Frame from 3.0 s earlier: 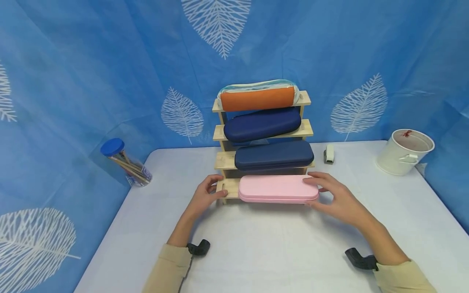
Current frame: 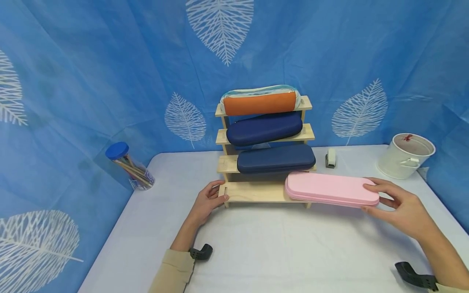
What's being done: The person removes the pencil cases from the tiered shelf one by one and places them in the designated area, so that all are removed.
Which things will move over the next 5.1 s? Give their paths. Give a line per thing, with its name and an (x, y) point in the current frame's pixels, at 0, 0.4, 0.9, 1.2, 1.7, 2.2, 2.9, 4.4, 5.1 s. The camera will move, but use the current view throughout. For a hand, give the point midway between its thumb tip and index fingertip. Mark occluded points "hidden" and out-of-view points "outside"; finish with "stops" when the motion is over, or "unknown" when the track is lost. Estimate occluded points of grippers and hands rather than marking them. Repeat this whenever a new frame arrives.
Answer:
pink pencil case: (331, 189) (338, 190) (349, 191) (353, 191) (359, 187) (363, 186) (365, 186) (363, 184) (362, 184)
right hand: (367, 196) (374, 198) (386, 198) (391, 198) (396, 196) (399, 196) (400, 194) (398, 191) (393, 181)

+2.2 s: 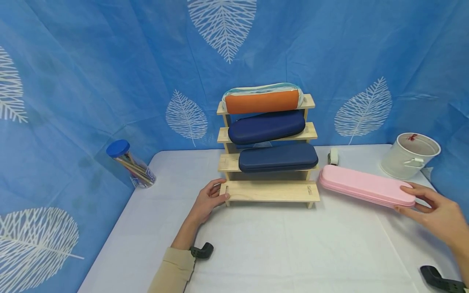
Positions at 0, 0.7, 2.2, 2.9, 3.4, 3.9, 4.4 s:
right hand: (403, 197) (404, 194) (402, 191) (397, 181) (379, 174) (367, 173) (356, 170)

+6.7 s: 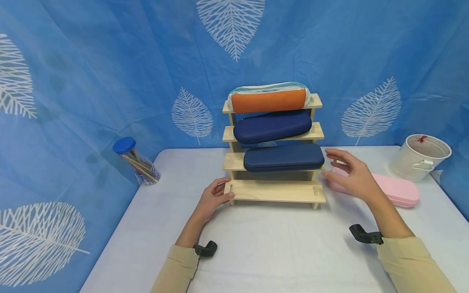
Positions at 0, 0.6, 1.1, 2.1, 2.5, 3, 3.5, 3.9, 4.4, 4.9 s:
slate blue flat pencil case: (284, 158) (284, 158) (284, 158) (284, 160) (287, 160) (292, 163) (296, 165) (298, 166) (306, 169) (312, 170)
right hand: (328, 162) (320, 158) (319, 159) (314, 163) (319, 165) (325, 167) (329, 170) (332, 173) (341, 177) (350, 179)

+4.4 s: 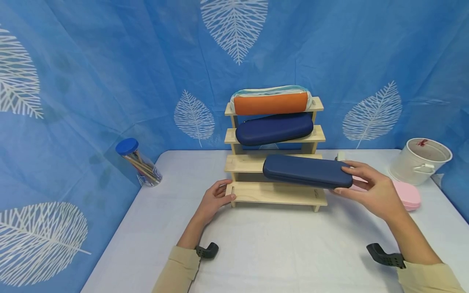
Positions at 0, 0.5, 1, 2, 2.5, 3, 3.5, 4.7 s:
slate blue flat pencil case: (307, 171) (314, 172) (323, 174) (332, 178) (337, 181) (343, 185) (350, 191) (372, 202)
right hand: (342, 179) (351, 181) (360, 184) (371, 189) (377, 192) (384, 196) (392, 200) (417, 212)

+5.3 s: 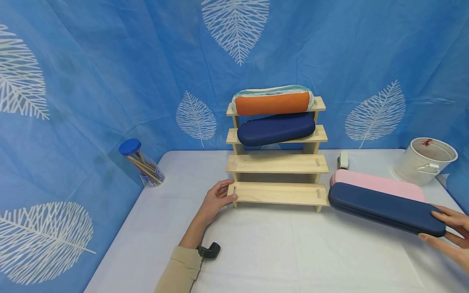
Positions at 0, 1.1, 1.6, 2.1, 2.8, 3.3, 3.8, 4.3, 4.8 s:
right hand: (433, 219) (429, 225) (421, 223) (419, 223) (425, 211) (418, 206) (402, 199) (387, 190) (375, 184)

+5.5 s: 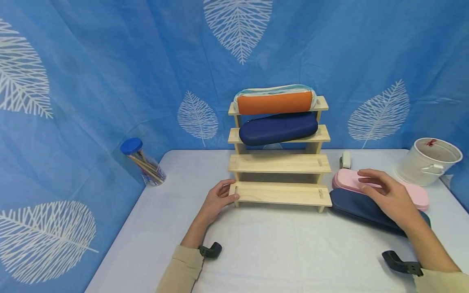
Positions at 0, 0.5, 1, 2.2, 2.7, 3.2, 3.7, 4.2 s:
left hand: (238, 189) (239, 189) (239, 189) (238, 188) (239, 188) (238, 187) (232, 178) (233, 160)
right hand: (362, 179) (345, 174) (334, 168) (324, 161) stops

